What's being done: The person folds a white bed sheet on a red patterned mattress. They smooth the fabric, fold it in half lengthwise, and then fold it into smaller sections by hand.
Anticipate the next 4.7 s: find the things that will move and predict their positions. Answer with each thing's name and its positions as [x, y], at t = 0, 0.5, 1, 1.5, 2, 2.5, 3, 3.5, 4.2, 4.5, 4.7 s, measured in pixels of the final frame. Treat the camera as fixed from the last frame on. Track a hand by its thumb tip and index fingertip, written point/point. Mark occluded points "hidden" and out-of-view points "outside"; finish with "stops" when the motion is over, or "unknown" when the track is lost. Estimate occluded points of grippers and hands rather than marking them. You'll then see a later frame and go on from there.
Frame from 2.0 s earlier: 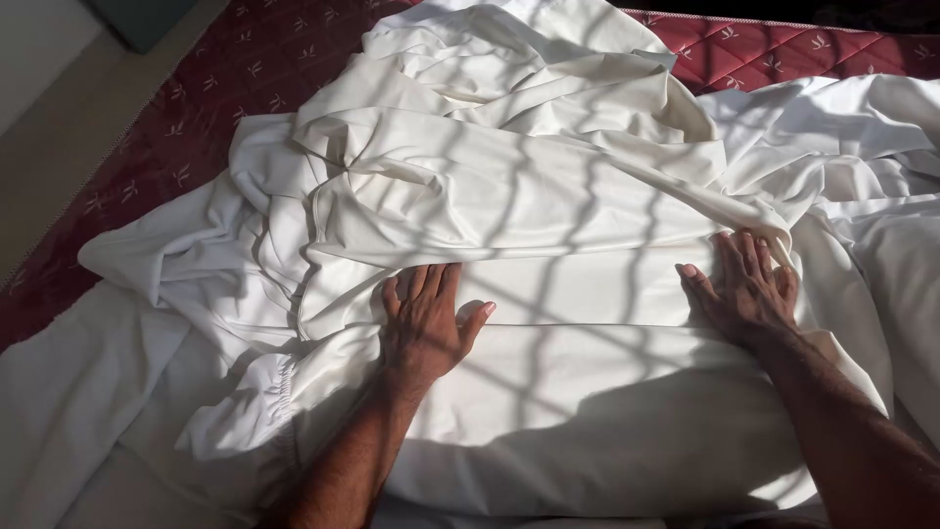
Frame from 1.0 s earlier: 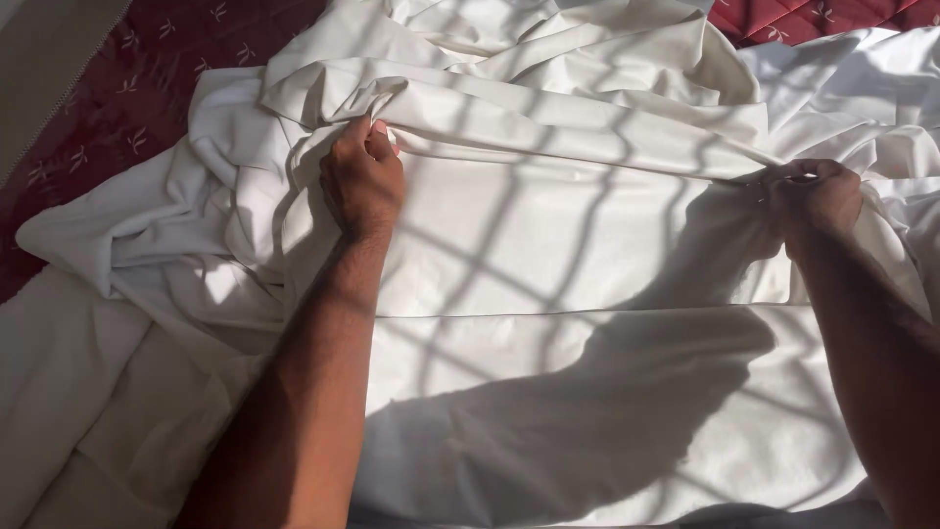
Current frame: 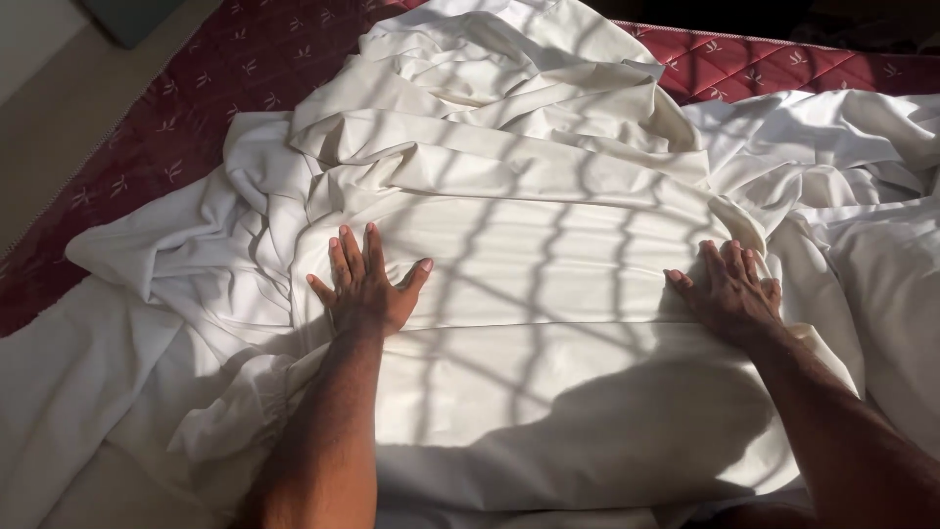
left hand: [430, 267]/[366, 226] [377, 321]/[319, 292] [468, 346]/[440, 293] [449, 341]/[388, 281] [334, 281]/[309, 267] [299, 262]/[292, 264] [313, 254]/[284, 237] [447, 291]/[390, 239] [463, 284]/[453, 265] [502, 320]/[480, 269] [486, 322]/[435, 245]
right hand: [670, 279]/[709, 245] [639, 308]/[669, 263] [499, 387]/[510, 328] [673, 312]/[701, 274] [596, 299]/[603, 261] [619, 279]/[646, 242] [609, 280]/[637, 240] [620, 284]/[640, 238] [627, 269]/[638, 242] [539, 328]/[530, 293] [569, 332]/[587, 265]

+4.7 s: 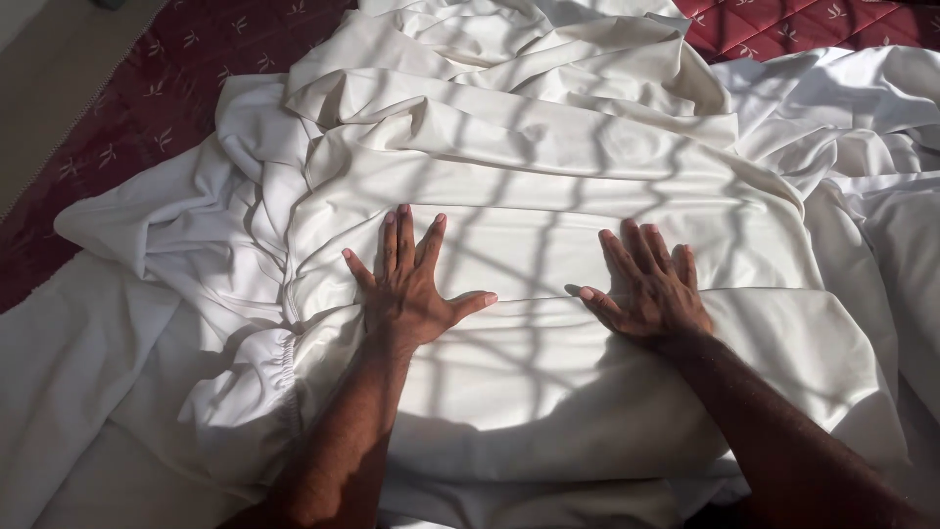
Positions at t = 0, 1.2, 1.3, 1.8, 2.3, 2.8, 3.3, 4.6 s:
white bed sheet: [543, 242] [543, 242] [543, 242] [541, 243] [533, 275] [538, 232] [517, 230] [545, 212]
left hand: [493, 297]/[438, 214] [394, 484]/[427, 358] [360, 503]/[416, 371] [297, 421]/[362, 365] [274, 394]/[292, 373] [324, 237]/[324, 208] [453, 286]/[390, 221] [425, 334]/[487, 301]
right hand: [581, 307]/[601, 235] [750, 402]/[761, 329] [749, 411]/[750, 338] [775, 415]/[736, 353] [816, 367]/[830, 392] [734, 232]/[739, 218] [536, 309]/[550, 250] [814, 344]/[819, 316]

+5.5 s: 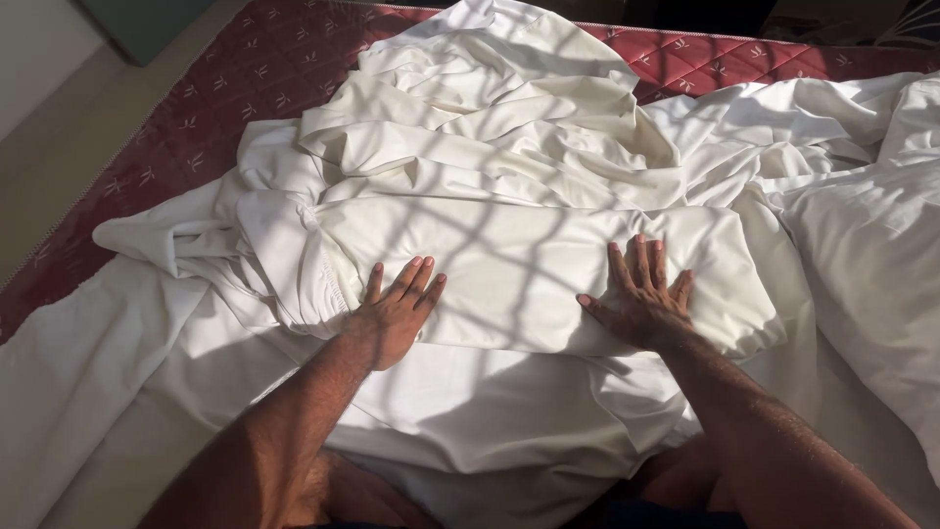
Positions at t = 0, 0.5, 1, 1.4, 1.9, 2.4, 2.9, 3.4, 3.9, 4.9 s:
white bed sheet: [507, 213] [507, 213] [507, 213] [507, 213] [500, 237] [499, 235] [498, 204] [520, 154] outside [500, 225]
left hand: [406, 322]/[437, 277] [388, 387]/[441, 328] [459, 377]/[452, 299] [411, 345]/[442, 291] [427, 318]/[412, 305] [420, 309]/[409, 280] [341, 273]/[374, 228] [313, 112]/[327, 92] [306, 1]/outside [383, 360]/[370, 338]
right hand: [579, 300]/[613, 243] [598, 372]/[620, 282] [538, 421]/[524, 305] [575, 358]/[533, 291] [628, 284]/[622, 268] [610, 320]/[618, 275] [710, 242]/[702, 222] [742, 88]/[734, 60] [785, 40]/[758, 6] [690, 365]/[672, 324]

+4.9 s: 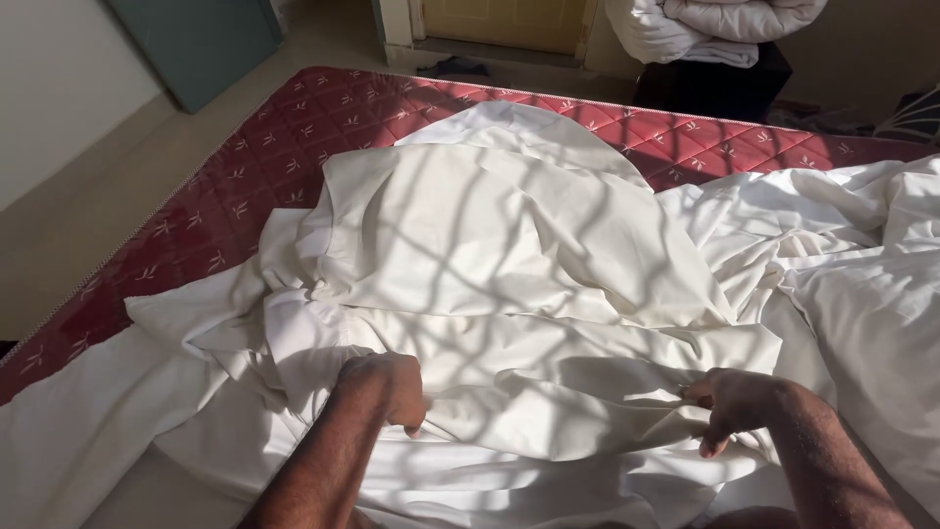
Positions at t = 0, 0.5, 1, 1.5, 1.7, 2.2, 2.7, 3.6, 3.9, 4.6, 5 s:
left hand: [401, 427]/[389, 402] [346, 351]/[307, 327] [267, 329]/[281, 308] [278, 330]/[281, 322] [263, 308]/[285, 296] [221, 285]/[226, 291] [301, 317]/[280, 332] [282, 309]/[293, 334] [337, 294]/[310, 278] [451, 303]/[415, 279] [414, 230]/[377, 208]
right hand: [713, 446]/[691, 400] [637, 379]/[678, 384] [635, 367]/[676, 368] [636, 362]/[677, 362] [637, 362]/[676, 364] [634, 364]/[675, 368] [633, 361]/[667, 350] [661, 348]/[686, 321] [652, 340]/[690, 308] [618, 333]/[633, 320] [655, 215]/[687, 222]

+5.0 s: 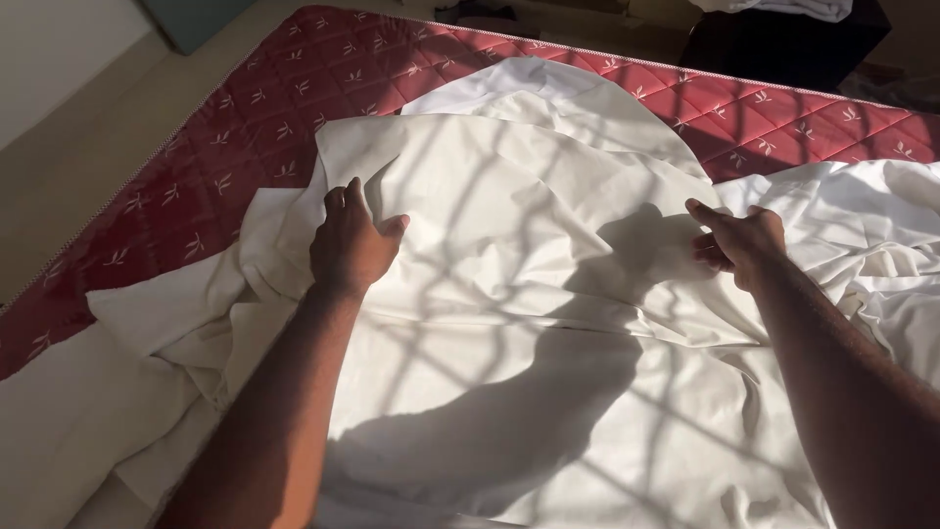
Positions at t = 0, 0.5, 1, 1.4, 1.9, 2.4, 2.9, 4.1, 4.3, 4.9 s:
white bed sheet: [536, 301] [553, 282] [547, 299] [539, 299] [543, 300] stops
left hand: [403, 224]/[359, 194] [448, 185]/[415, 149] [480, 304]/[453, 254] [412, 307]/[367, 262] [428, 297]/[391, 267] [504, 326]/[466, 272] [444, 337]/[422, 292] [372, 426]/[427, 361] [339, 419]/[386, 335] [343, 394]/[387, 369]
right hand: [690, 211]/[726, 219] [716, 181]/[765, 158] [574, 358]/[583, 305] [648, 335]/[673, 294] [680, 328]/[707, 297] [623, 335]/[634, 285] [724, 361]/[765, 315] [651, 479]/[600, 401] [691, 454]/[665, 379] [755, 439]/[747, 421]

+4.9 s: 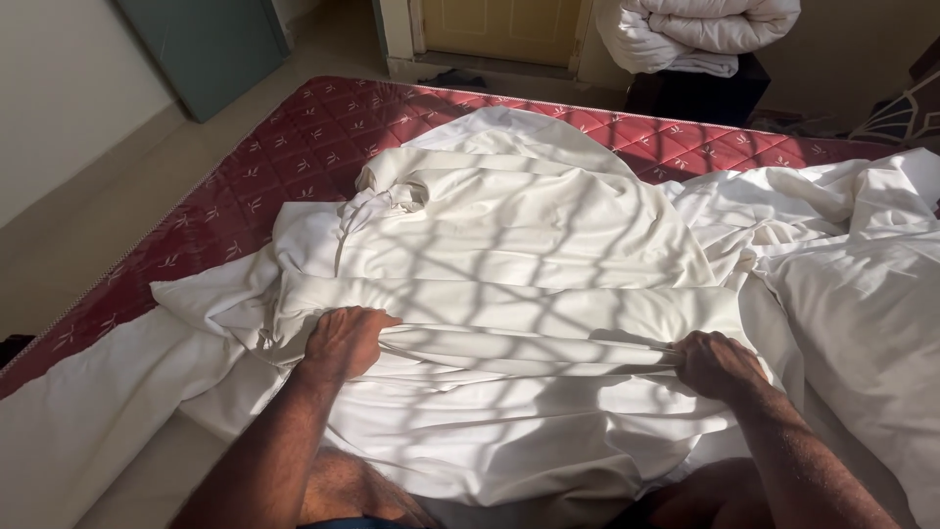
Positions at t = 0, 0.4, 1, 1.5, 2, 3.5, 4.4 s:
white bed sheet: [521, 272] [534, 309] [522, 267] [517, 270] [514, 262] [504, 257] [506, 260]
left hand: [362, 332]/[395, 316] [359, 347]/[364, 350] [377, 265]/[360, 259] [382, 321]/[330, 314] [306, 277]/[294, 233] [250, 269]/[274, 265] [356, 251]/[322, 219]
right hand: [681, 360]/[677, 352] [740, 391]/[745, 398] [644, 307]/[656, 276] [575, 328]/[595, 295] [581, 327]/[598, 294] [583, 327]/[599, 293] [575, 332]/[595, 293]

